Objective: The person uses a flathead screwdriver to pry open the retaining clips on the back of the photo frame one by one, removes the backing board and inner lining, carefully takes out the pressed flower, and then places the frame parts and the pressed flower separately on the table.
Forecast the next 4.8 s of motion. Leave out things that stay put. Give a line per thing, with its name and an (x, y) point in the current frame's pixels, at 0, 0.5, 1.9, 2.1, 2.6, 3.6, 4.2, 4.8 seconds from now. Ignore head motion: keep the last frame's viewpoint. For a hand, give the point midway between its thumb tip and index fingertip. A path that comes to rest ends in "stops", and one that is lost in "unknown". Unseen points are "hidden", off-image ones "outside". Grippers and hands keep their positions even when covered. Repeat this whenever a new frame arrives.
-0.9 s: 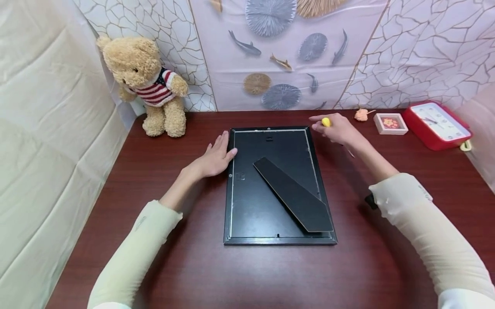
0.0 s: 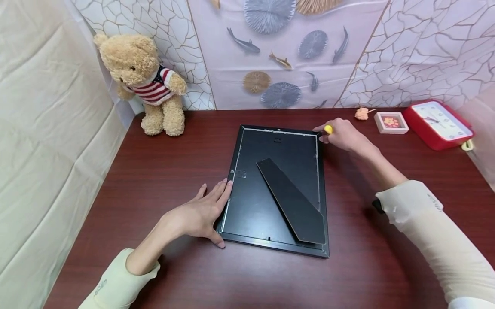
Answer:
yellow-handled screwdriver: (329, 130) (351, 145) (366, 193) (362, 183) (352, 156) (280, 156) (264, 157) (256, 158)
black photo frame: (276, 186) (279, 188) (289, 170) stops
black backing board with stand: (276, 185) (279, 187) (289, 169) stops
left hand: (234, 211) (225, 197) (234, 140) (239, 136) (243, 126) stops
right hand: (323, 135) (345, 152) (367, 203) unknown

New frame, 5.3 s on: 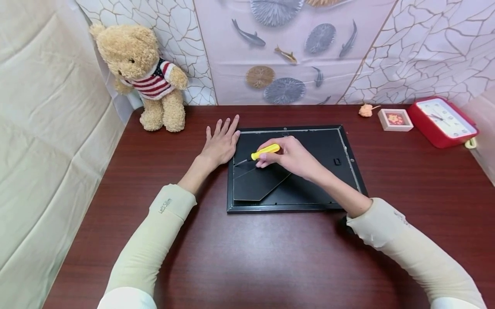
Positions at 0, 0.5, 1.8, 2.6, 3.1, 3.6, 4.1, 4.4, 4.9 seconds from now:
yellow-handled screwdriver: (258, 155) (256, 155) (251, 150) (245, 149) (241, 147) (242, 146) (253, 148) (248, 149) (243, 147)
right hand: (263, 155) (261, 155) (253, 151) (246, 153) (242, 152) (243, 152) (255, 150) (250, 152) (243, 152)

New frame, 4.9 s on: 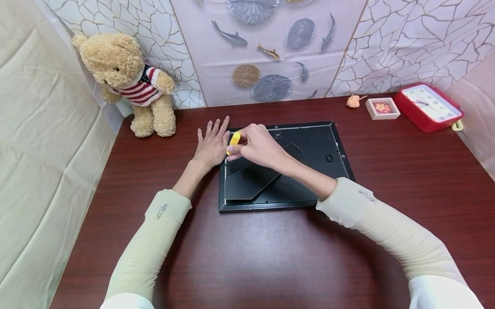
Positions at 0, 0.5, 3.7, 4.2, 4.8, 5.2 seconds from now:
yellow-handled screwdriver: (232, 146) (226, 145) hidden hidden (455, 161) (455, 161)

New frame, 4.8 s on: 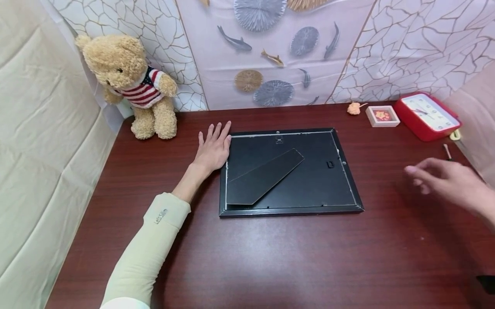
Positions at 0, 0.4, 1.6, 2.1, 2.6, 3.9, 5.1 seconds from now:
right hand: (414, 174) (355, 225) (352, 187) (344, 168) (340, 158) (317, 137) (317, 156)

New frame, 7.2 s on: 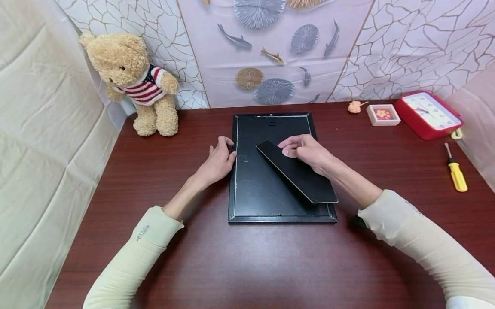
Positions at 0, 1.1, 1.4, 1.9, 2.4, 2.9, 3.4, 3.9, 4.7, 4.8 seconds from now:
right hand: (286, 150) (285, 151) (291, 152) (322, 157) stops

